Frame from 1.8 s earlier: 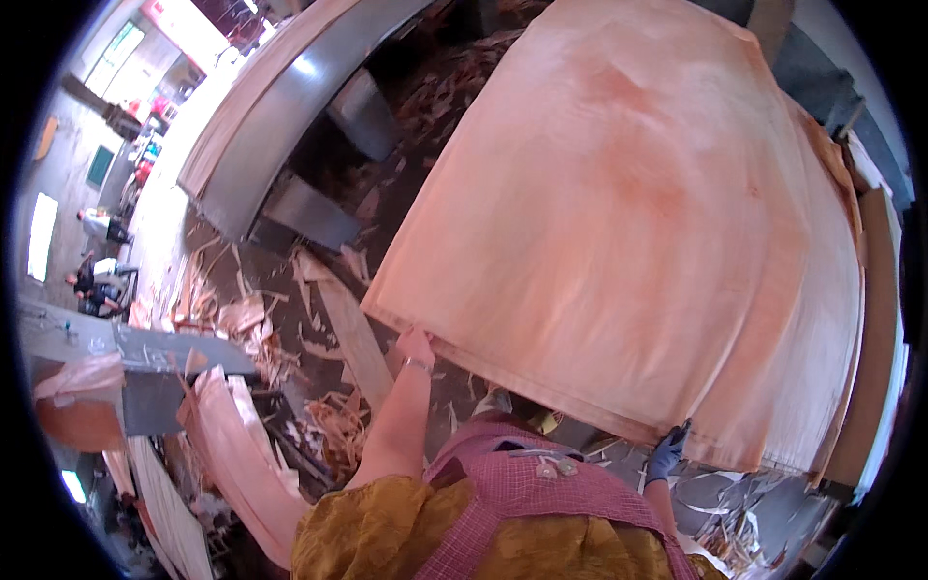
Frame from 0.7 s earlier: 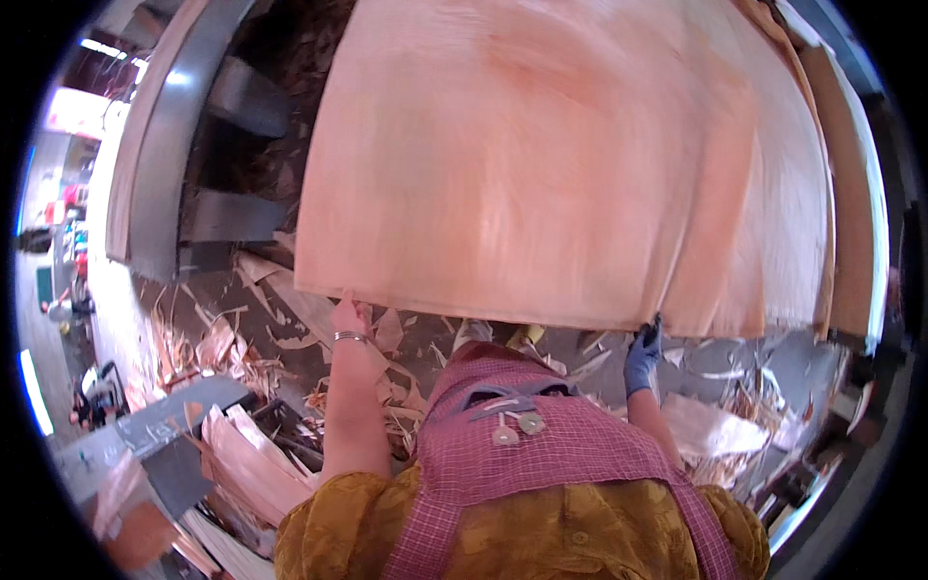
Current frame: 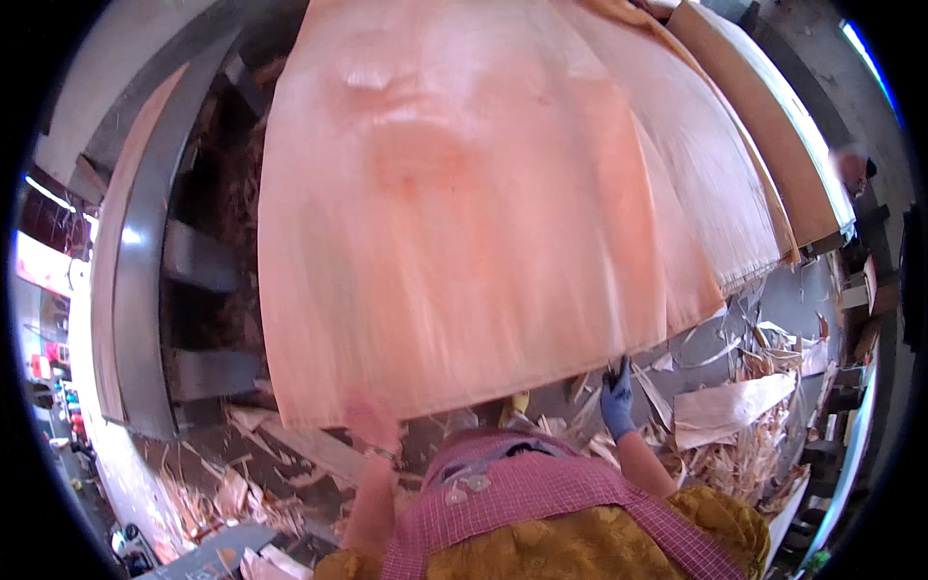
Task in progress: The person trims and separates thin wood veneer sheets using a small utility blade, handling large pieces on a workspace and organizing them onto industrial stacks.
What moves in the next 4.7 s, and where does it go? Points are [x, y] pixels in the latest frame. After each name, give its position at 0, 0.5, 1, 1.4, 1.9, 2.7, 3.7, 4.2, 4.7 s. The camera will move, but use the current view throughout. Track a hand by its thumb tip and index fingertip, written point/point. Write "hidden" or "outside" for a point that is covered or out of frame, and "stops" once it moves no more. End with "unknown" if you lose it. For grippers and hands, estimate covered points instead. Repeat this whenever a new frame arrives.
large veneer sheet with reddish blotch: [450, 181] [445, 132] stops
long thin bamboo stick: [612, 290] [663, 299] [670, 129] [532, 106] [320, 125] [134, 276] [99, 329] [103, 293] [101, 290]
small utility knife: hidden hidden hidden [564, 275] [316, 313] [137, 385] [113, 371] [82, 355] [80, 369]
large veneer sheet with a hole: [116, 232] [116, 232] [116, 232] [116, 232] [116, 232] [116, 232] [116, 232] [79, 326] [73, 332]
left hand: [389, 399]/[367, 386] [447, 383]/[426, 349] [446, 382]/[425, 350] [407, 406]/[391, 378] [285, 487]/[275, 476] [200, 499]/[204, 499] [112, 418]/[116, 425] [111, 405]/[116, 409] [103, 404]/[104, 408]
right hand: [608, 376]/[624, 360] [665, 400]/[667, 407] [722, 359]/[728, 352] [539, 275]/[544, 284] [295, 294]/[302, 300] [128, 373]/[133, 377] [111, 376]/[113, 364] [81, 362]/[83, 348] [81, 374]/[81, 367]

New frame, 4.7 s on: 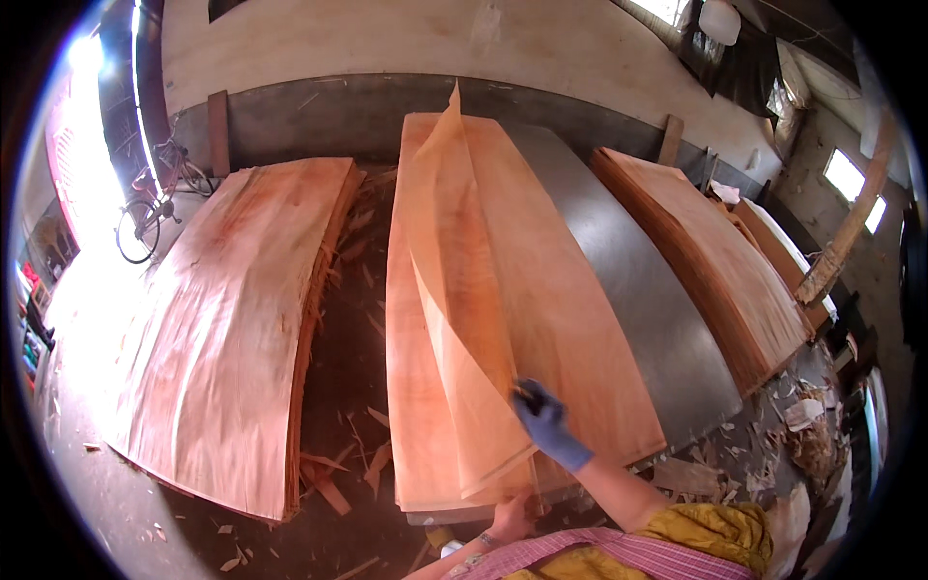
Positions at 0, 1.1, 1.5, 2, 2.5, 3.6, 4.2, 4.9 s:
long thin bamboo stick: [496, 283] [522, 253] [527, 247] stops
small utility knife: [525, 391] [727, 433] hidden hidden hidden [666, 425] [706, 493] [638, 475]
large veneer sheet with a hole: [486, 304] [622, 305] [614, 283] [620, 289] [643, 297] [641, 335] [567, 282] [567, 282]
left hand: [527, 487]/[531, 494] [496, 528]/[512, 515] [519, 458]/[529, 464] [570, 451]/[569, 458] [569, 451]/[570, 458] [554, 453]/[560, 459] [715, 389]/[714, 376] [734, 368]/[720, 354]
right hand: [507, 409]/[514, 390] [719, 414]/[716, 415] [720, 388]/[720, 393] [701, 411]/[701, 419] [742, 419]/[743, 424] [668, 424]/[660, 421] [706, 492]/[702, 495] [639, 475]/[635, 474]

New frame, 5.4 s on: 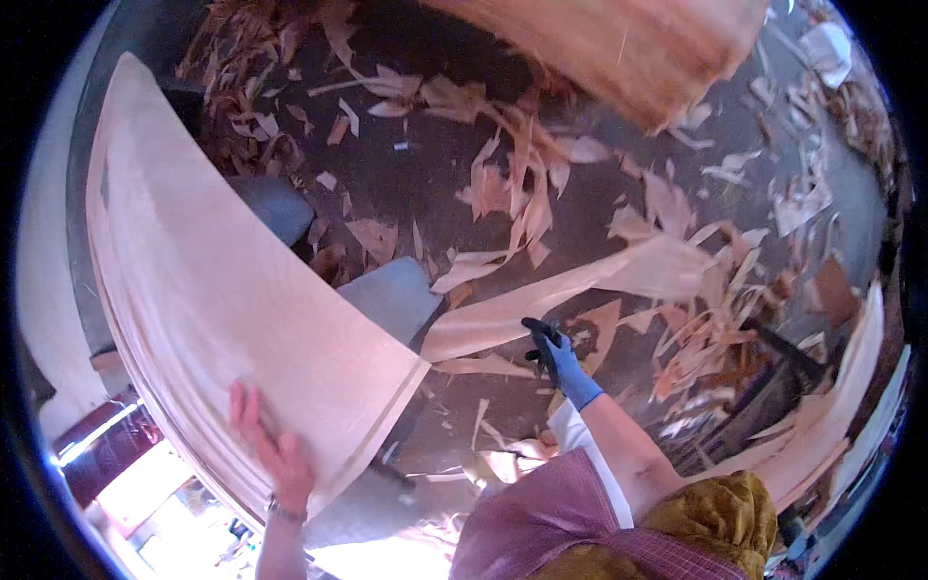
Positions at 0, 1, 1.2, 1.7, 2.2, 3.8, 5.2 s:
small utility knife: [545, 352] hidden hidden hidden hidden [100, 107] [99, 131]
long veneer strip: [558, 293] hidden hidden hidden hidden [130, 160] [143, 156]

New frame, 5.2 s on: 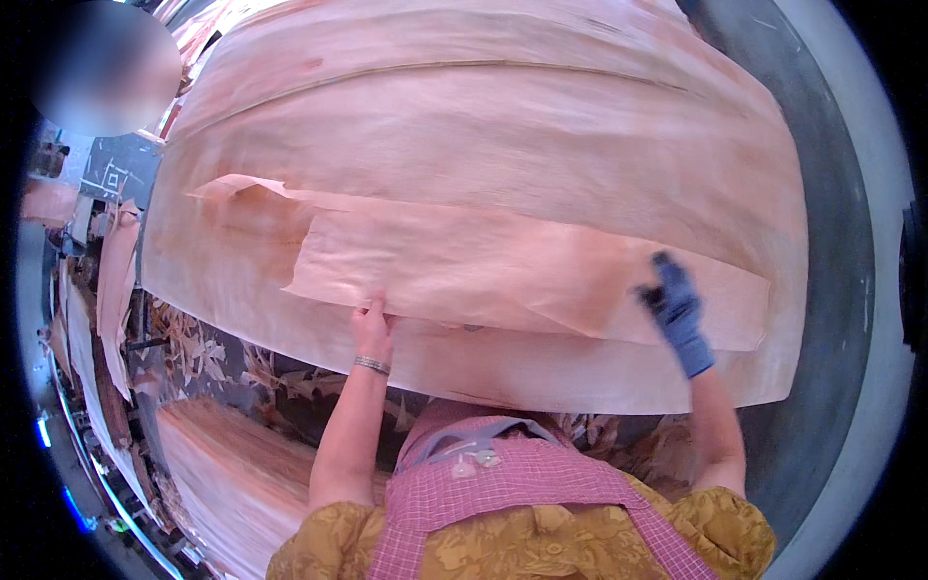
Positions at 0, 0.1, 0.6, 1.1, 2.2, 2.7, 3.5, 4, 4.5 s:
small utility knife: [650, 299] [588, 336] [580, 353] [561, 296] [365, 263] [349, 251] [394, 310] [475, 328] [572, 331]
long veneer strip: [508, 271] [503, 269] [497, 277] [487, 275] [469, 267] stops
left hand: [379, 288]/[380, 293] [379, 288]/[380, 295] [370, 290]/[366, 299] [375, 289]/[371, 300] [331, 266]/[311, 244] [332, 263]/[322, 240] [369, 276]/[343, 249] stops
right hand: [639, 292]/[657, 261] [572, 339]/[583, 295] [567, 357]/[562, 337] [549, 299]/[564, 260] [366, 272]/[375, 259] [354, 260]/[356, 245] [397, 319]/[403, 309] [484, 335]/[479, 325] [571, 341]/[571, 334]

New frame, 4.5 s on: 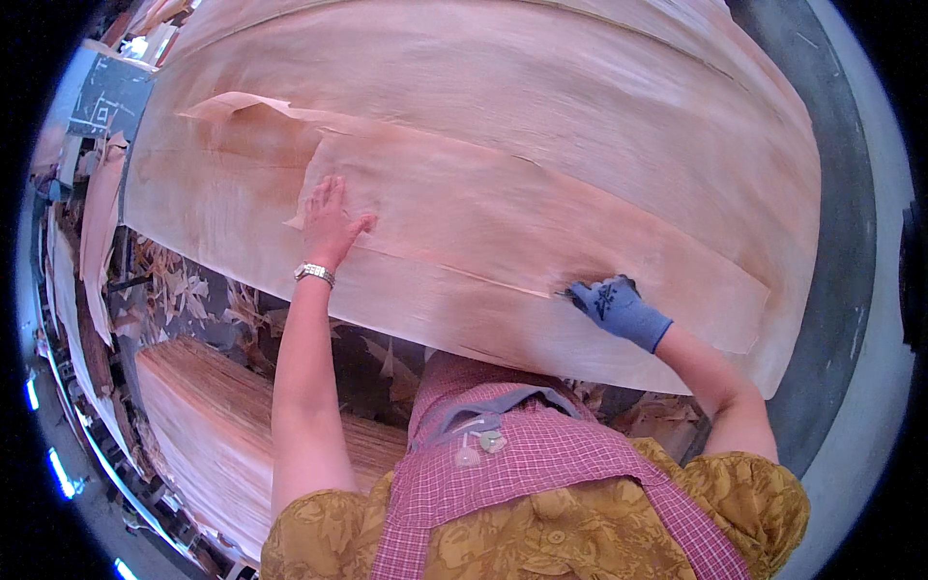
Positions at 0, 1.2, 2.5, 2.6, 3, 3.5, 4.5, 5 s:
small utility knife: [583, 291] [370, 154] [533, 174] [534, 172] [551, 183] [585, 255] [705, 294] [573, 212]
wide forked veneer offcut: hidden hidden hidden hidden hidden hidden [699, 273] [592, 178]
left hand: [369, 219]/[338, 180] [382, 214]/[352, 175] [344, 190]/[355, 143] [343, 180]/[354, 141] [500, 211]/[491, 163] [533, 242]/[536, 186] [539, 231]/[531, 174] [520, 186]/[524, 174]
right hand: [582, 302]/[582, 294] [371, 162]/[365, 152] [536, 180]/[534, 170] [540, 181]/[538, 171] [553, 194]/[549, 183] [591, 273]/[592, 263] [706, 283]/[710, 282] [574, 206]/[584, 203]

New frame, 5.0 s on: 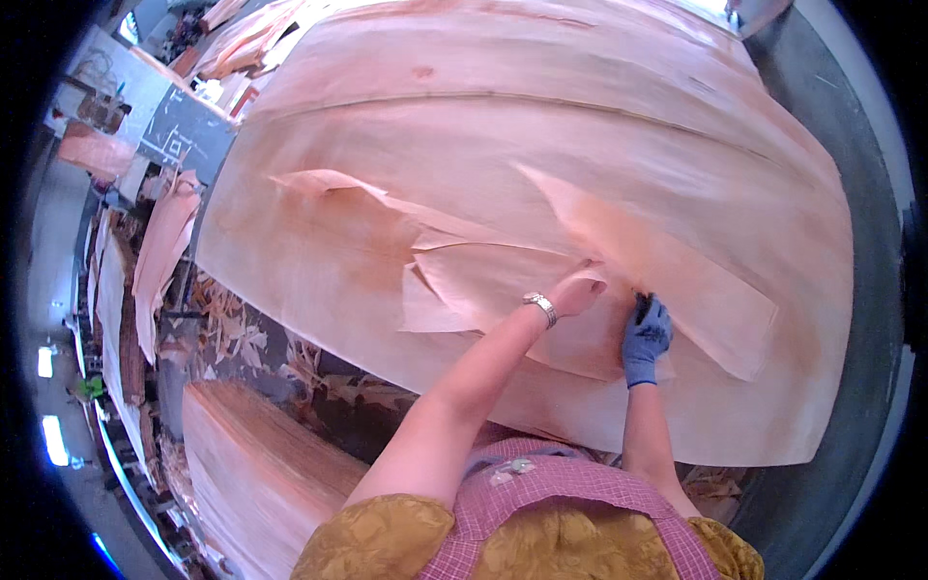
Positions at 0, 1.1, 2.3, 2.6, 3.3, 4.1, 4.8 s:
small utility knife: [642, 307] [641, 307] [772, 524] [830, 412] [827, 460] [723, 534] [688, 491]
wide forked veneer offcut: [660, 275] [659, 307] [777, 487] [817, 450] [831, 473] [748, 538] [715, 526]
narrow curled veneer offcut: [384, 203] [386, 240] [772, 273] [738, 250] [743, 289] [768, 429] [761, 390]
left hand: [600, 286]/[603, 274] [358, 265]/[353, 259] [828, 354]/[825, 351] [837, 269]/[838, 271] [839, 351]/[837, 358] [786, 503]/[793, 494] unknown
right hand: [644, 302]/[652, 298] [642, 304]/[652, 297] [773, 524]/[772, 526] [828, 414]/[829, 411] [825, 461]/[823, 463] [727, 535]/[726, 532] [692, 487]/[687, 488]

